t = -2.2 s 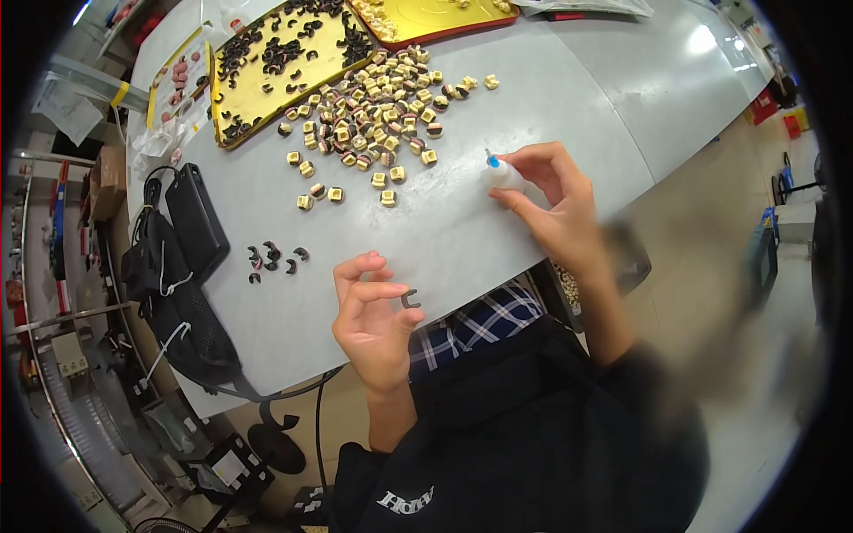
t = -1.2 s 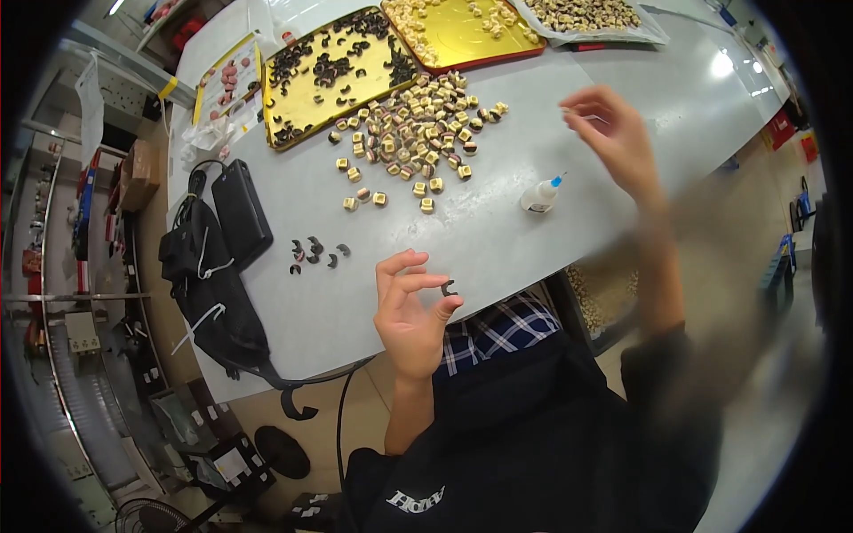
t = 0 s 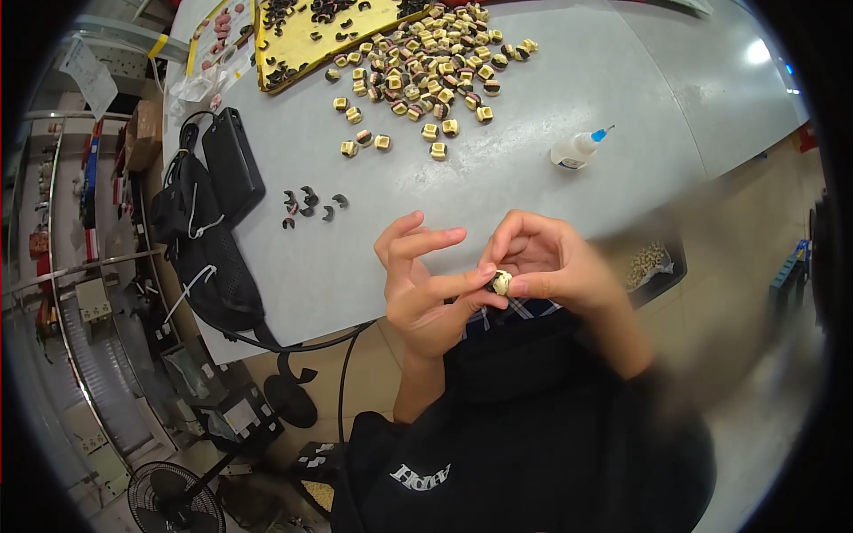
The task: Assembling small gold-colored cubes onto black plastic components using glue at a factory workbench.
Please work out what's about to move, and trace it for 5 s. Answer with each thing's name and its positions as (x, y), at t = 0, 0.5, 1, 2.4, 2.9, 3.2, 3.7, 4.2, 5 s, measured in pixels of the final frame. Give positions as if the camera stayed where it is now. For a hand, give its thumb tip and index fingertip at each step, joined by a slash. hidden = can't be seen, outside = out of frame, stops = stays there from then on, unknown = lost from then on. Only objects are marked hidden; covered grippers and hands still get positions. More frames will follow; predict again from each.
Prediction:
black C-shaped plastic piece: (490, 282) (512, 266) (483, 283) hidden hidden hidden hidden hidden hidden
small gold cube: (501, 282) (516, 273) (490, 281) hidden hidden hidden hidden hidden hidden
black C-shaped plastic piece: (328, 212) (328, 212) (328, 212) hidden (337, 226) (350, 228) stops
left hand: (508, 303)/(485, 271) (482, 312)/(466, 259) (490, 292)/(474, 265) (344, 221)/(337, 222) (344, 231)/(337, 235) (350, 238)/(341, 241) (352, 241)/(342, 242) (360, 243)/(347, 243) unknown
right hand: (512, 289)/(495, 258) (521, 282)/(495, 258) (500, 287)/(481, 229) (598, 225)/(615, 206) outside outside outside (468, 4)/outside outside

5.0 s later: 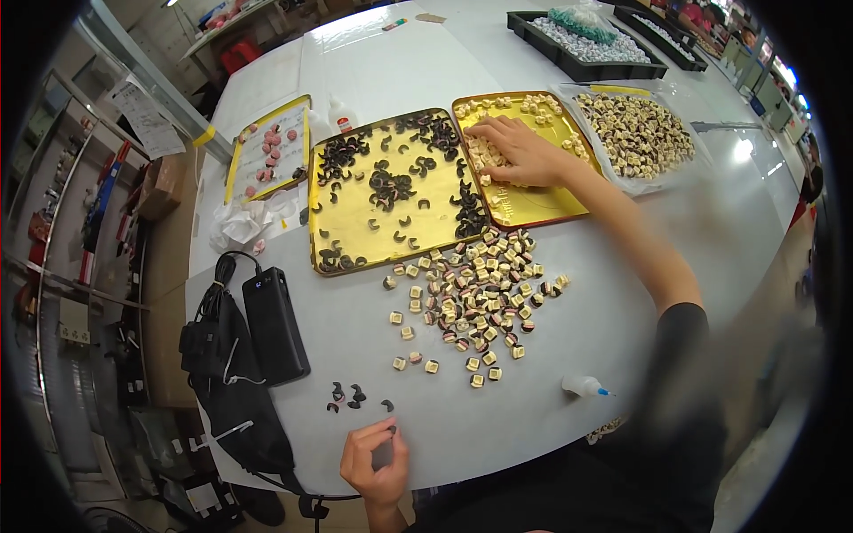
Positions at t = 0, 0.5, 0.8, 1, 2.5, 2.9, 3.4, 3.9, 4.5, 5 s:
handful of small gold cubes: (485, 156) (488, 155) hidden hidden (501, 169) (506, 166) (510, 159) (520, 123) (615, 306) (612, 307)
right hand: (487, 171)/(470, 135) (491, 166)/(486, 151) (502, 163)/(501, 148) (494, 164)/(495, 148) (496, 169)/(506, 162) (498, 163)/(508, 160) (503, 156)/(511, 153) (513, 125)/(521, 123) (610, 301)/(615, 295) (612, 300)/(607, 288)

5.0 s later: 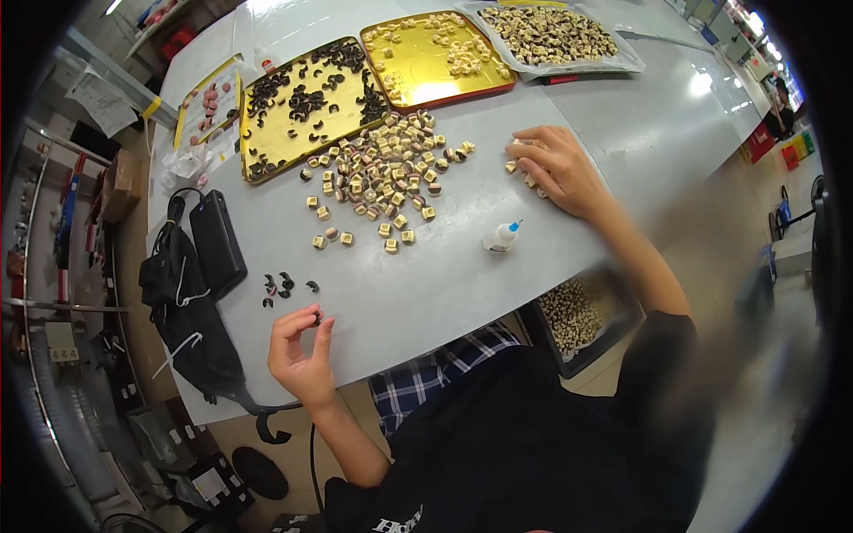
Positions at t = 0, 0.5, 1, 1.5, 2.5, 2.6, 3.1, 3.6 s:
glue bottle with blue nozzle: (501, 237) (501, 237) (501, 237) (495, 241) (470, 273) (466, 275) stops
black C-shaped plastic piece: (317, 317) (318, 314) (325, 323) (383, 312) (412, 320) stops
left hand: (328, 319)/(314, 320) (331, 315)/(312, 313) (344, 322)/(310, 309) (398, 314)/(368, 299) (428, 331)/(401, 297) stops
right hand: (527, 165)/(519, 154) (484, 152)/(473, 144) (531, 163)/(521, 140) (498, 262)/(496, 221) (475, 254)/(471, 251) (469, 258)/(467, 254) (458, 267)/(460, 260) (460, 266)/(464, 259)

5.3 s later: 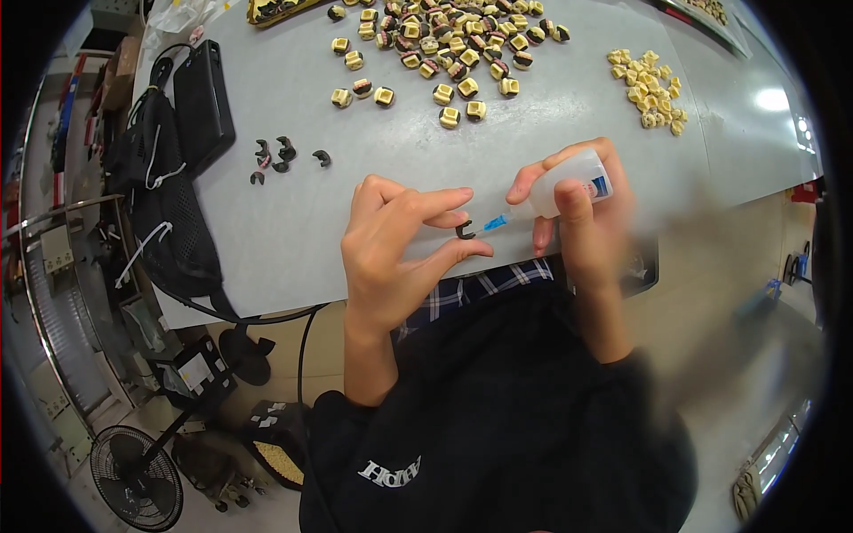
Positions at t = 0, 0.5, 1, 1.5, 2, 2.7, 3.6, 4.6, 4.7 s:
glue bottle with blue nozzle: (552, 191) (555, 187) (554, 187) (561, 186) (551, 181) (601, 156) (591, 150) stops
black C-shaped plastic piece: (464, 229) (465, 229) (466, 228) (464, 233) (462, 221) (443, 233) (455, 237) (459, 248) (458, 249)
small gold cube: hidden hidden hidden hidden hidden hidden (674, 124) (506, 235) (497, 241)
left hand: (481, 250)/(462, 194) (483, 248)/(462, 191) (480, 248)/(458, 191) (483, 251)/(463, 194) (479, 245)/(460, 189) (456, 250)/(427, 200) (469, 249)/(452, 203) (476, 262)/(460, 223) (477, 263)/(460, 225)
right hand: (555, 176)/(555, 164) (563, 174)/(561, 162) (561, 172)/(559, 160) (571, 170)/(566, 160) (557, 172)/(554, 161) (574, 163)/(603, 135) (674, 136)/(684, 126) (517, 246)/(524, 214) (510, 248)/(516, 212)

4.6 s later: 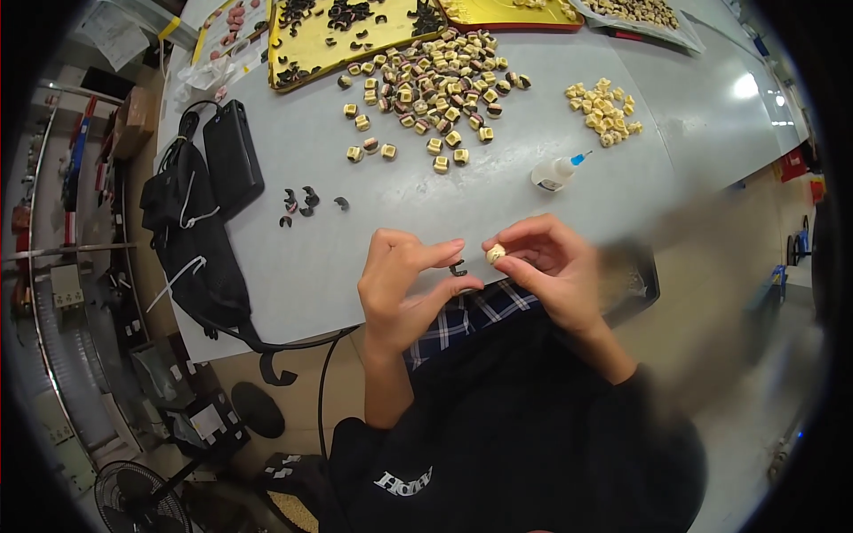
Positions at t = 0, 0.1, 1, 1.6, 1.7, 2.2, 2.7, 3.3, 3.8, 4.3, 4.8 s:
black C-shaped plastic piece: (457, 268) (456, 269) (462, 277) (478, 265) (480, 268) (474, 259) (479, 263) (466, 239) hidden hidden hidden
small gold cube: (494, 253) (488, 260) (470, 277) (481, 270) (483, 271) (479, 254) (475, 267) (460, 242) hidden hidden hidden
black C-shaped plastic piece: (341, 203) (341, 203) (341, 203) (341, 203) (341, 203) (341, 203) (341, 203) (341, 203) (346, 205) (357, 226) (414, 233)
left hand: (474, 281)/(456, 245) (474, 281)/(455, 247) (478, 288)/(459, 254) (482, 288)/(466, 249) (481, 286)/(469, 247) (473, 269)/(469, 242) (469, 272)/(467, 253) (423, 252)/(402, 232) (357, 214)/(340, 199) (372, 233)/(345, 221) (426, 246)/(393, 221)
right hand: (504, 261)/(507, 234) (499, 264)/(500, 234) (479, 277)/(465, 238) (489, 272)/(480, 222) (491, 267)/(484, 218) (487, 251)/(480, 215) (485, 272)/(486, 212) (465, 258)/(473, 196) (562, 238)/(585, 220) (573, 188)/(602, 154) (543, 195)/(553, 159)

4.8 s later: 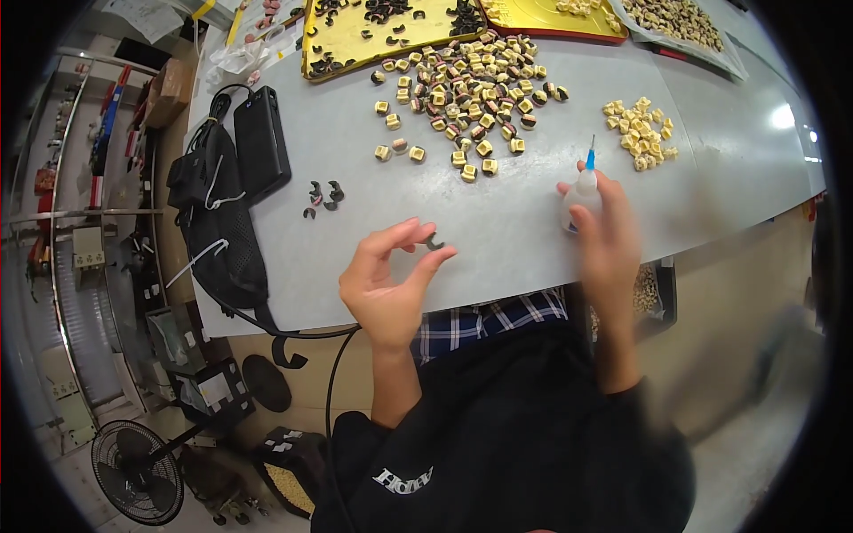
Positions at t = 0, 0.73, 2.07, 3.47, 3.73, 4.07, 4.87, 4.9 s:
glue bottle with blue nozzle: (581, 197) (561, 219) (551, 225) (553, 228) (588, 218) (597, 197) (590, 193) (590, 193)
black C-shaped plastic piece: (433, 241) (473, 257) hidden (476, 261) (479, 261) (478, 265) stops
left hand: (445, 254)/(413, 227) (481, 265)/(443, 200) unknown
right hand: (568, 214)/(582, 178) (573, 204)/(560, 192) (553, 217)/(547, 206) (543, 222)/(548, 208) (581, 215)/(583, 198) (591, 208)/(616, 184) (653, 151)/(667, 148) (653, 151)/(666, 148)

